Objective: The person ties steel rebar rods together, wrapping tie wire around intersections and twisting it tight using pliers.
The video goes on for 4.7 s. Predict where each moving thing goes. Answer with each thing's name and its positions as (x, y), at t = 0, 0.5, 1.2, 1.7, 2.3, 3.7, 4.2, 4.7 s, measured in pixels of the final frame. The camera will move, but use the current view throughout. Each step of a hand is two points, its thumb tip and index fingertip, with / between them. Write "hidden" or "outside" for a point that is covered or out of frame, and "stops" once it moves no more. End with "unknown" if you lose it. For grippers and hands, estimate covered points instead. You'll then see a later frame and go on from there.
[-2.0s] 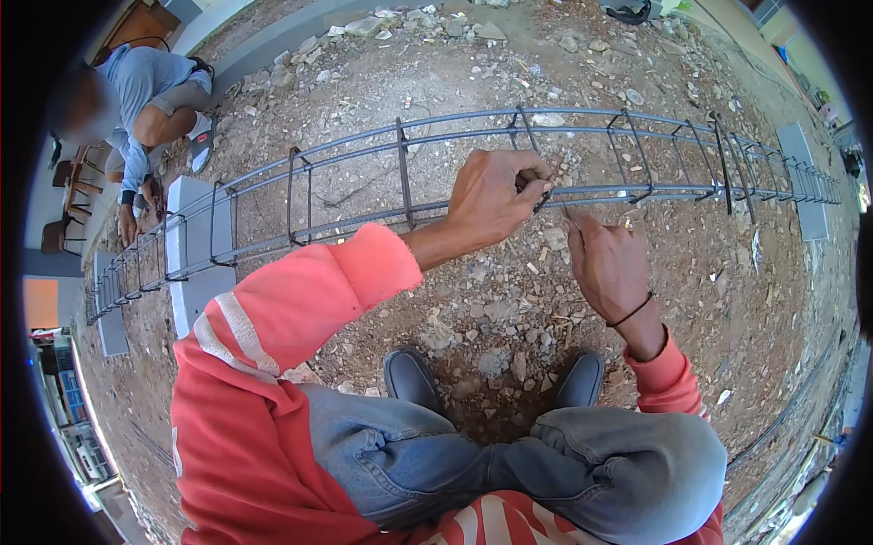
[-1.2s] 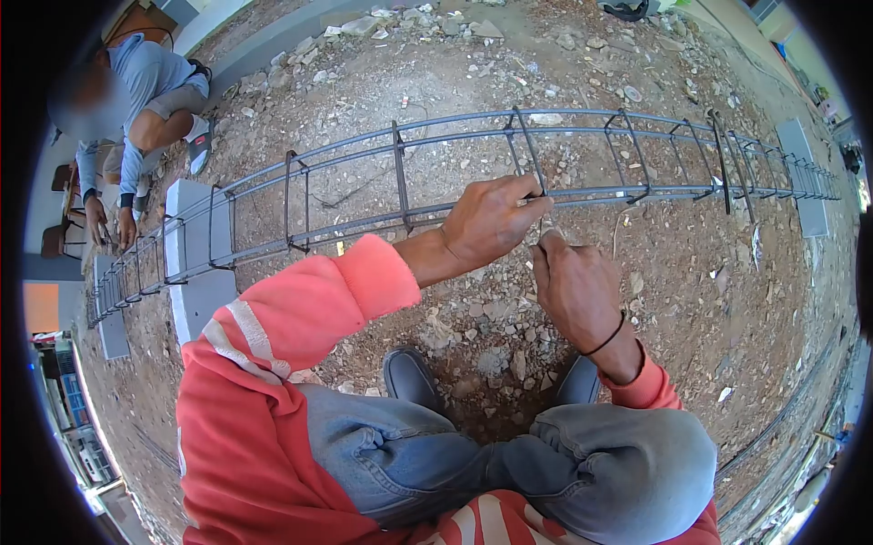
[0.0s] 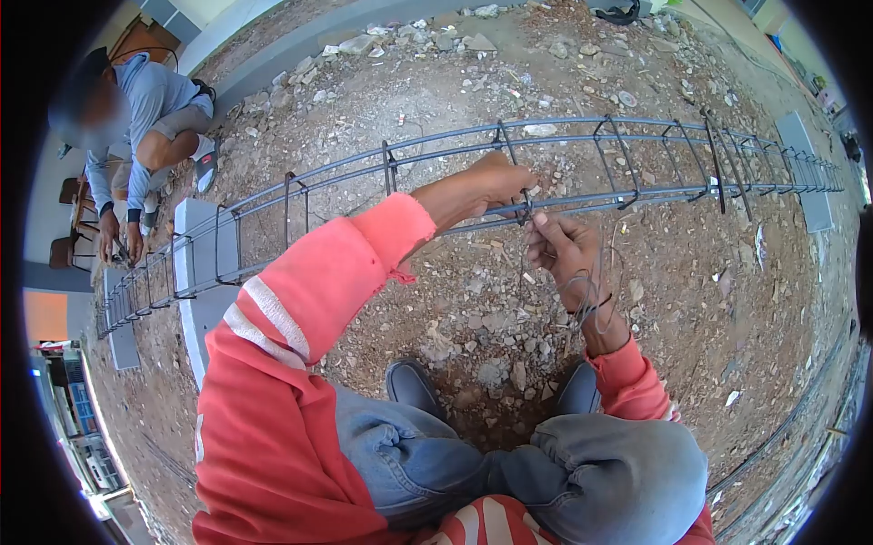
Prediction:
long steel pliers: (720, 155) (719, 150) (697, 176) (575, 241) (553, 270) (568, 251) (553, 195) (582, 193)
thin tie wire: (580, 272) (542, 249) (562, 296) (564, 295) (565, 296) (550, 287) (539, 295) (553, 277)
left hand: (528, 183)/(516, 191) (540, 186)/(526, 194) (540, 181)/(525, 188) (533, 181)/(513, 180) (532, 187)/(511, 181) (536, 183)/(507, 166) (533, 171)/(516, 180) (546, 171)/(525, 181)
right hand: (540, 214)/(527, 230) (715, 154)/(728, 151) (718, 228)/(709, 215) (628, 277)/(608, 254) (565, 313)/(574, 295) (621, 297)/(607, 247) (624, 215)/(609, 181) (646, 222)/(622, 175)

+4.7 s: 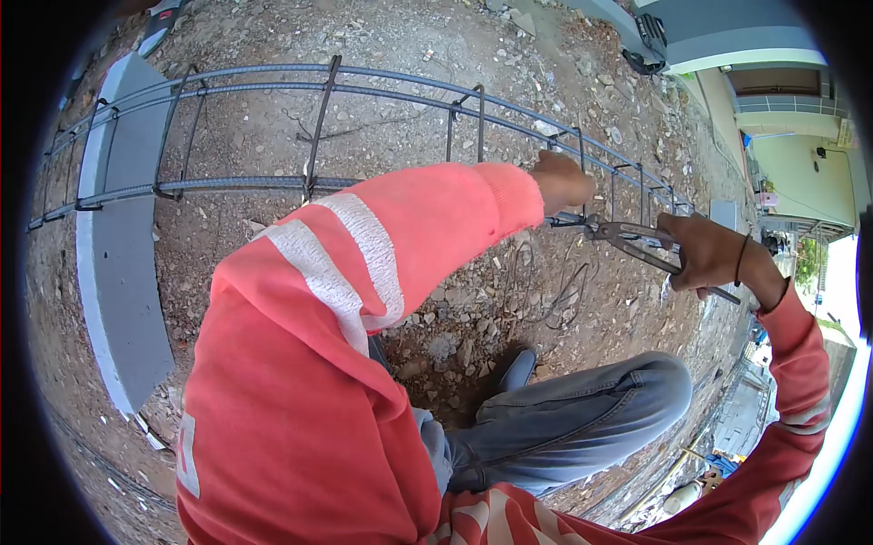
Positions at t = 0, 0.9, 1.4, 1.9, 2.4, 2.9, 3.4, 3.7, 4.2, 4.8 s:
long steel pliers: (652, 247) (644, 253) (625, 286) (638, 267) (619, 290) (617, 291) (676, 299) (676, 297) (619, 286) (560, 327)
thin tie wire: (566, 283) (547, 235) (581, 199) (578, 256) (570, 278) (582, 261) (665, 289) (708, 264) (724, 208) (700, 239)
left hand: (578, 187)/(546, 181) (589, 191)/(550, 174) (594, 179)/(573, 186) (592, 189)/(565, 188) (591, 184)/(568, 193) (594, 184)/(563, 187) (686, 286)/(671, 267) (708, 280)/(709, 246) (726, 208)/(711, 205) (712, 231)/(705, 229)
right hand: (679, 284)/(672, 243) (687, 285)/(681, 255) (631, 346)/(632, 319) (675, 302)/(686, 283) (626, 346)/(637, 351) (627, 350)/(629, 331) (694, 367)/(669, 348) (693, 353)/(674, 316) (619, 321)/(643, 297) (680, 268)/(700, 257)

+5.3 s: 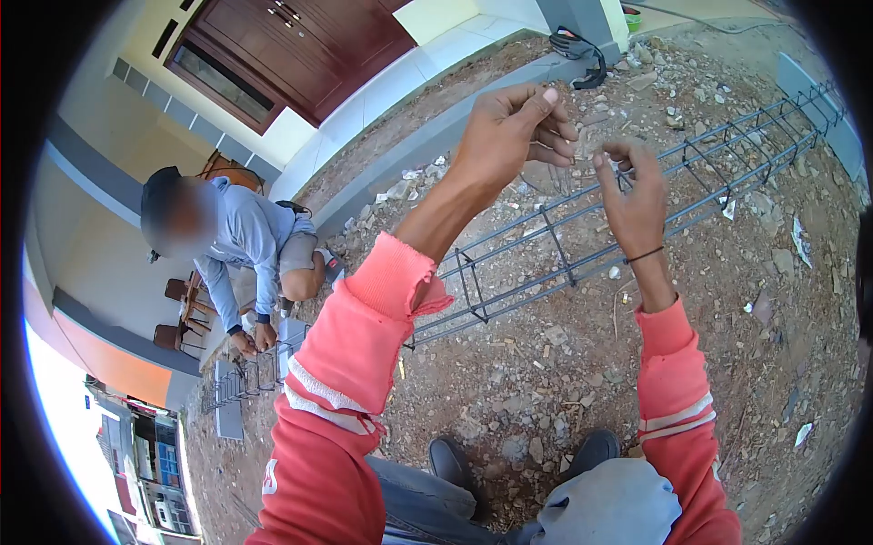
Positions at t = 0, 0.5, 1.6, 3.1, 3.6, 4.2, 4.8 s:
thin tie wire: (584, 143) (567, 170) (703, 176) (468, 146) (463, 148) (448, 180) (438, 191)
left hand: (554, 92)/(567, 114) (529, 98)/(557, 114) (627, 80)/(676, 82) (407, 122)/(416, 111) (414, 170)/(427, 175) (393, 191)/(405, 190) (379, 200)/(391, 199)
right hand: (595, 162)/(612, 142) (593, 189)/(584, 201) (740, 215)/(696, 246) (437, 139)/(424, 154) (450, 185)/(431, 152) (481, 108)/(477, 142) (466, 205)/(451, 160)

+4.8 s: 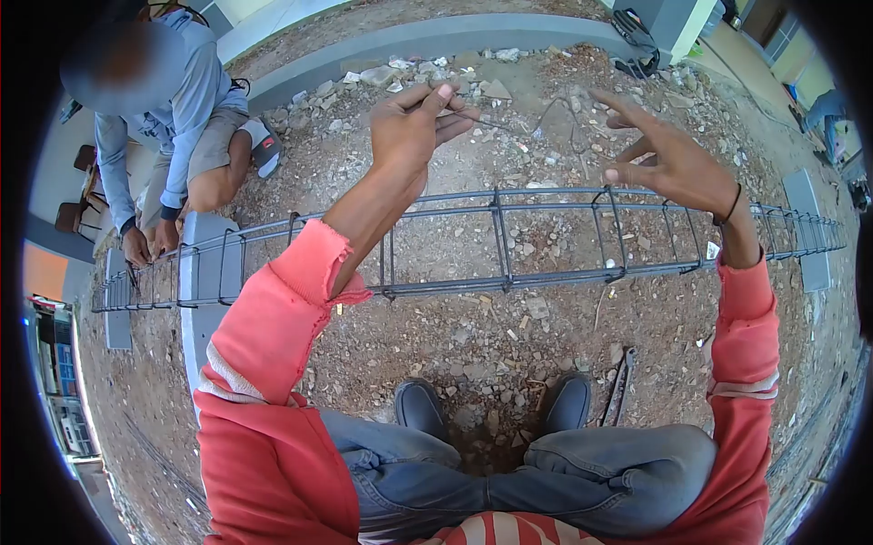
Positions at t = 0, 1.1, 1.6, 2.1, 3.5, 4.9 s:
thin tie wire: (546, 120) (558, 156) (533, 177) (502, 200) (504, 133) (510, 179)
left hand: (450, 85)/(457, 91) (503, 120)/(511, 131) (505, 177)/(483, 202) (482, 183)/(464, 204) (497, 177)/(494, 180) (498, 181)/(497, 184)
right hand: (612, 174)/(600, 101) (573, 94)/(565, 103) (530, 144)/(565, 158) (492, 171)/(512, 186) (477, 101)/(507, 111) (527, 188)/(525, 190)

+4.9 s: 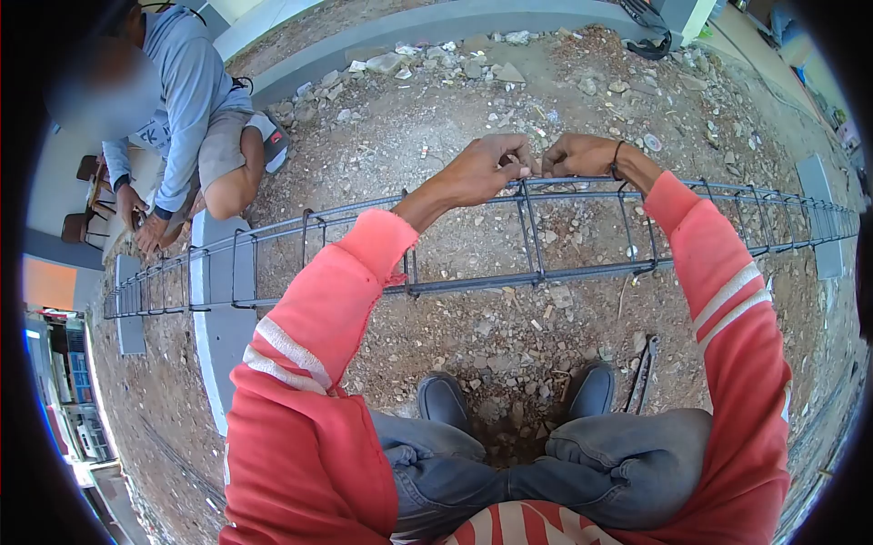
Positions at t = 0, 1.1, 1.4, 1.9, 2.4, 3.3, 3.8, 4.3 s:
thin tie wire: (535, 166) (558, 186) (548, 190) (541, 191) (529, 189) (521, 141) (513, 142) (481, 113)
left hand: (524, 169)/(523, 172) (533, 174)/(534, 164) (533, 174)/(533, 165) (522, 173)/(515, 169) (522, 172)/(517, 169) (528, 168)/(486, 138) (521, 157)/(511, 153) (520, 147)/(513, 145)
right hand: (552, 175)/(549, 177) (579, 237)/(583, 215) (566, 221)/(565, 202) (558, 227)/(560, 213) (551, 222)/(552, 215) (523, 139)/(529, 133) (530, 125)/(538, 114) (673, 351)/(687, 350)

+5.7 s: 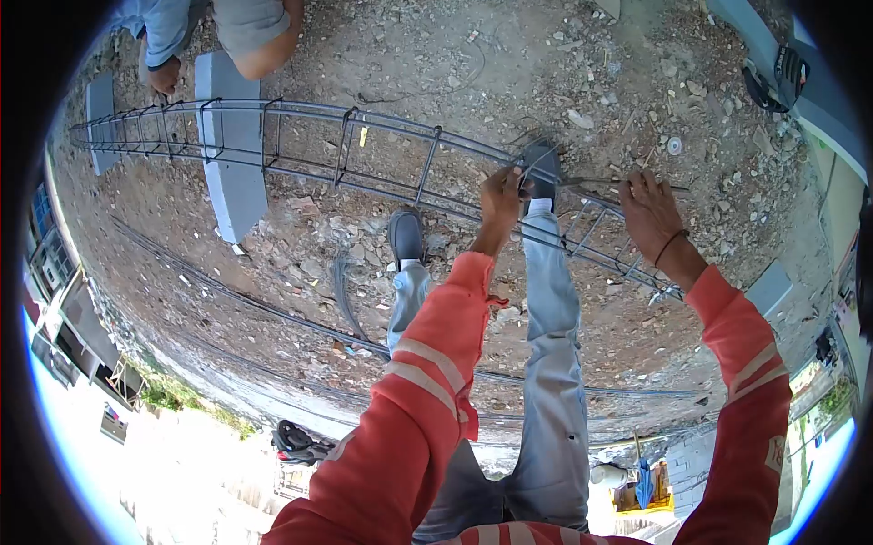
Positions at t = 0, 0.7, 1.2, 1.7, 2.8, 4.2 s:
long steel pliers: (617, 188) (564, 154) (550, 169) (559, 145) (556, 136) (551, 176)
thin tie wire: (529, 169) (526, 173) (527, 170) (527, 169) (526, 166) (514, 177)
left hand: (515, 168)/(525, 177) (523, 182)/(520, 176) (530, 193)/(522, 173) (524, 184)/(520, 176) (522, 180)/(520, 178) (499, 187)/(492, 178)
right hand: (632, 204)/(628, 187) (607, 157)/(595, 140) (608, 174)/(592, 156) (610, 134)/(584, 114) (616, 130)/(577, 100) (609, 176)/(606, 160)

